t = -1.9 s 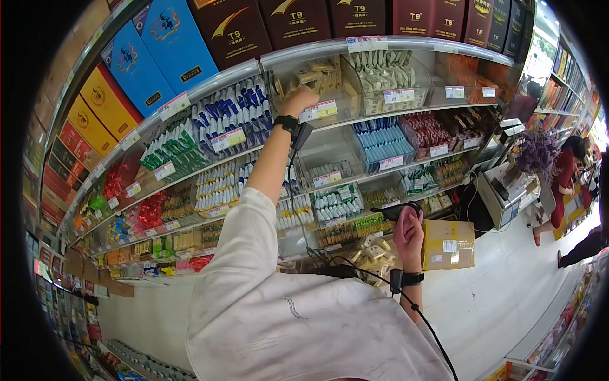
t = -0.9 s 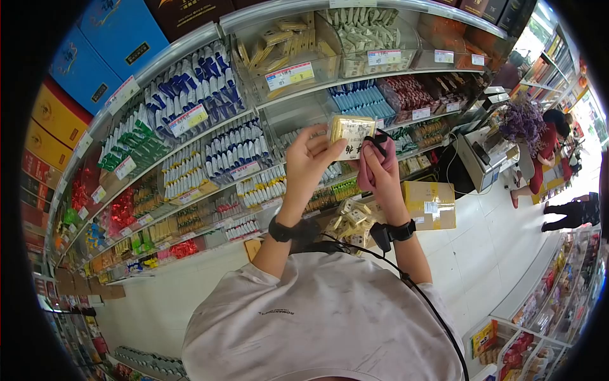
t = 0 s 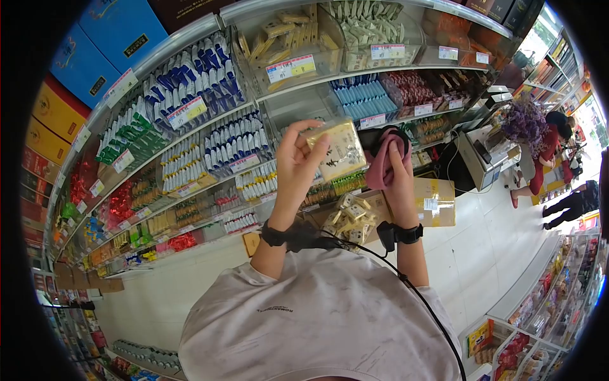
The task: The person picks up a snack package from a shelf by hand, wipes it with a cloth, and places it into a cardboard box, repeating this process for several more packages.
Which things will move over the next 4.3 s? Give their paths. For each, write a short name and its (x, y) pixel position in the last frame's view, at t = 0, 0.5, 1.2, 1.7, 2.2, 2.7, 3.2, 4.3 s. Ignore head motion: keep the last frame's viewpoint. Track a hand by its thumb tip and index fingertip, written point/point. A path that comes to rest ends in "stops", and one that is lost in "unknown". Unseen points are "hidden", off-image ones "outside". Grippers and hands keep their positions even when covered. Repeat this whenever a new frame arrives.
pink cloth with black trim: (385, 157) (383, 165) (384, 171) (382, 170) (377, 171) (354, 178) (323, 188) (419, 198)
pale yellow snack package: (337, 150) (352, 162) (347, 170) (344, 172) (336, 177) (324, 173) (310, 151) (392, 187)
left hand: (331, 141)/(324, 126) (352, 149)/(349, 138) (352, 159)/(348, 147) (351, 169)/(347, 146) (341, 176)/(341, 153) (316, 169)/(311, 151) (306, 157)/(319, 148) (388, 195)/(382, 175)
right hand: (388, 146)/(387, 135) (377, 153)/(378, 146) (374, 163)/(377, 157) (368, 164)/(372, 161) (362, 163)/(367, 162) (349, 164)/(350, 162) (314, 185)/(327, 157) (419, 182)/(419, 179)

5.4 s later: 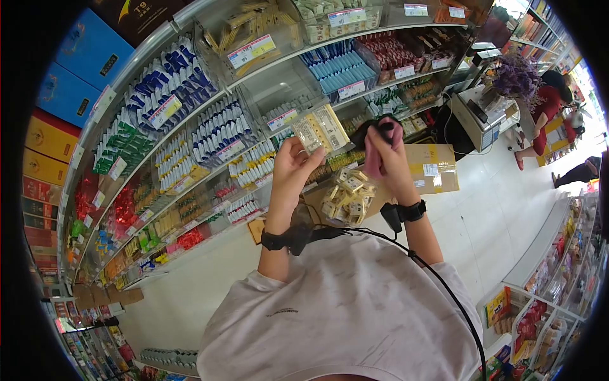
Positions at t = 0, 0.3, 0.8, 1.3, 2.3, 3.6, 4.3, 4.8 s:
pink cloth with black trim: (379, 143) (329, 132) (309, 130) (331, 138) (363, 165) (351, 188) (369, 183) (380, 162)
pale yellow snack package: (321, 131) (293, 135) (281, 133) (310, 124) (348, 154) (345, 175) hidden hidden
left hand: (322, 149)/(313, 138) (295, 153)/(289, 138) (282, 153)/(277, 135) (320, 133)/(303, 116) (328, 152)/(320, 144) (287, 181)/(285, 178) (261, 132)/(264, 128) (251, 34)/(255, 35)
right hand: (371, 130)/(372, 127) (320, 120)/(320, 121) (293, 128)/(302, 119) (323, 130)/(321, 124) (354, 161)/(359, 155) (351, 178)/(358, 180) (369, 173)/(372, 170) (387, 157)/(384, 152)

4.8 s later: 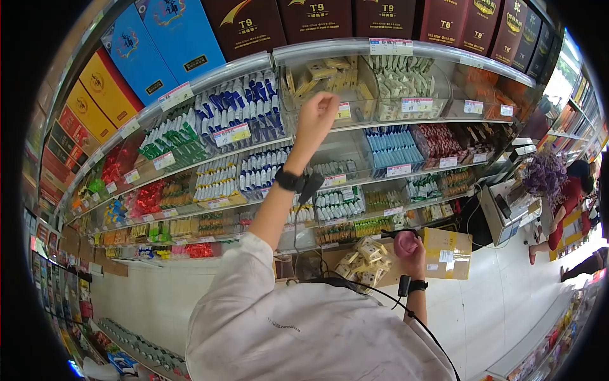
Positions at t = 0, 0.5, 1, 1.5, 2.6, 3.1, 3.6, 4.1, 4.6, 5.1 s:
pink cloth with black trim: (405, 243) (426, 247) (441, 255) (444, 261) (449, 266) (437, 241) (434, 235) (406, 189) (372, 191) (329, 197)
pale yellow snack package: hidden hidden hidden hidden hidden (323, 81) (339, 85) (368, 163) (349, 186) (324, 178)
left hand: (338, 100)/(339, 101) (336, 90)/(336, 82) (342, 96)/(341, 77) (332, 79)/(327, 72) (340, 85)/(342, 71) (325, 80)/(317, 60) (333, 94)/(336, 78) (357, 170)/(355, 149) (334, 201)/(331, 178) (321, 184)/(332, 176)
right hand: (413, 240)/(412, 234) (437, 244)/(437, 237) (453, 254)/(451, 247) (455, 260)/(455, 253) (460, 266)/(459, 258) (449, 237)/(448, 228) (446, 232)/(446, 223) (423, 182)/(413, 175) (355, 192)/(361, 183) (318, 211)/(329, 185)

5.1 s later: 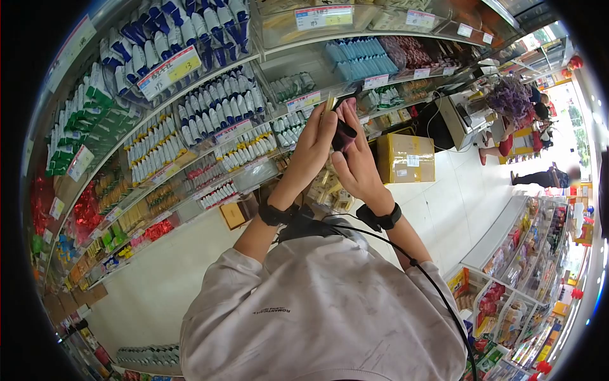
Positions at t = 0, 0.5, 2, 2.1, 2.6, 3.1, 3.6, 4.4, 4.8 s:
pink cloth with black trim: (344, 131) (400, 155) (442, 180) (441, 182) (441, 179) (415, 179) (379, 181) (347, 182) (331, 179)
pale yellow snack package: (330, 107) (377, 149) (448, 154) (447, 154) (446, 149) (418, 159) (360, 158) (338, 165) (332, 162)
left hand: (332, 115)/(334, 101) (377, 134)/(375, 127) (452, 151)/(449, 132) (451, 152)/(449, 133) (454, 162)/(439, 135) (426, 169)/(415, 156) (360, 151)/(355, 141) (291, 171)/(289, 163) (269, 194)/(270, 191)
right hand: (333, 153)/(339, 115) (401, 124)/(388, 123) (451, 163)/(447, 150) (452, 163)/(448, 151) (440, 172)/(450, 145) (423, 157)/(408, 154) (372, 164)/(372, 175) (347, 169)/(350, 173) (332, 166)/(335, 169)

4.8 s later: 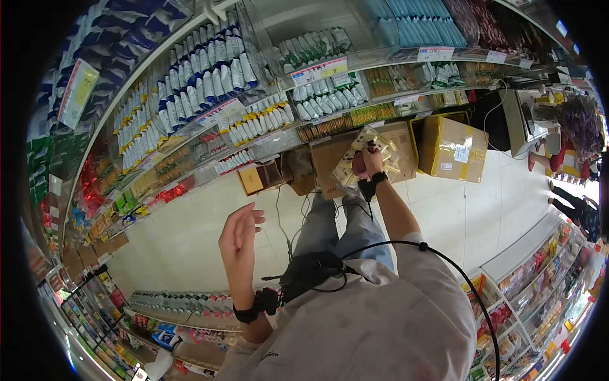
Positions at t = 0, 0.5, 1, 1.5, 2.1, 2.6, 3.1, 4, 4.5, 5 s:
pink cloth with black trim: (362, 162) (384, 173) (442, 187) (450, 190) (494, 165) (506, 204) (488, 203) (465, 201) (472, 221) (477, 208)
pale yellow snack package: hidden hidden hidden hidden hidden (456, 192) (428, 199) (393, 221) (424, 196) (492, 165)
left hand: (249, 216)/(254, 206) (235, 220)/(244, 201) unknown
right hand: (364, 147)/(368, 150) (386, 165)/(385, 161) (462, 180)/(451, 174) (465, 186)/(464, 177) (518, 169)/(515, 139) (467, 233)/(470, 206) (483, 183)/(480, 182) (471, 186)/(456, 158) (480, 215)/(477, 183) (483, 208)/(497, 166)

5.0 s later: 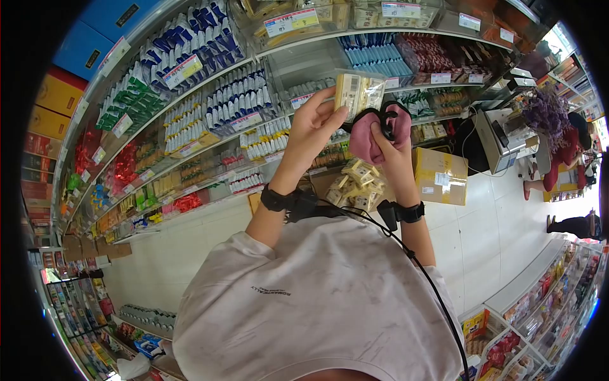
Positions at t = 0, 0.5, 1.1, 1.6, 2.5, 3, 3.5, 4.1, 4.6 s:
pink cloth with black trim: (377, 132) (393, 130) (390, 129) (409, 135) (411, 175) (382, 208) (376, 205) (381, 209) (403, 173)
pale yellow snack package: (359, 96) (379, 101) (369, 113) (384, 119) (397, 157) hidden hidden hidden hidden
left hand: (347, 109)/(343, 90) (362, 112)/(354, 96) (368, 105)/(369, 107) (379, 115)/(379, 114) (363, 138)/(360, 135) (339, 146)/(339, 143) (333, 153)/(333, 152) (327, 136)/(329, 135) (309, 65)/(316, 64)
right hand: (375, 126)/(383, 108) (380, 128)/(388, 118) (386, 122)/(386, 117) (407, 125)/(408, 117) (412, 167)/(414, 164) (384, 202)/(386, 201) (379, 203)/(384, 200) (383, 202)/(383, 203) (411, 166)/(408, 163)

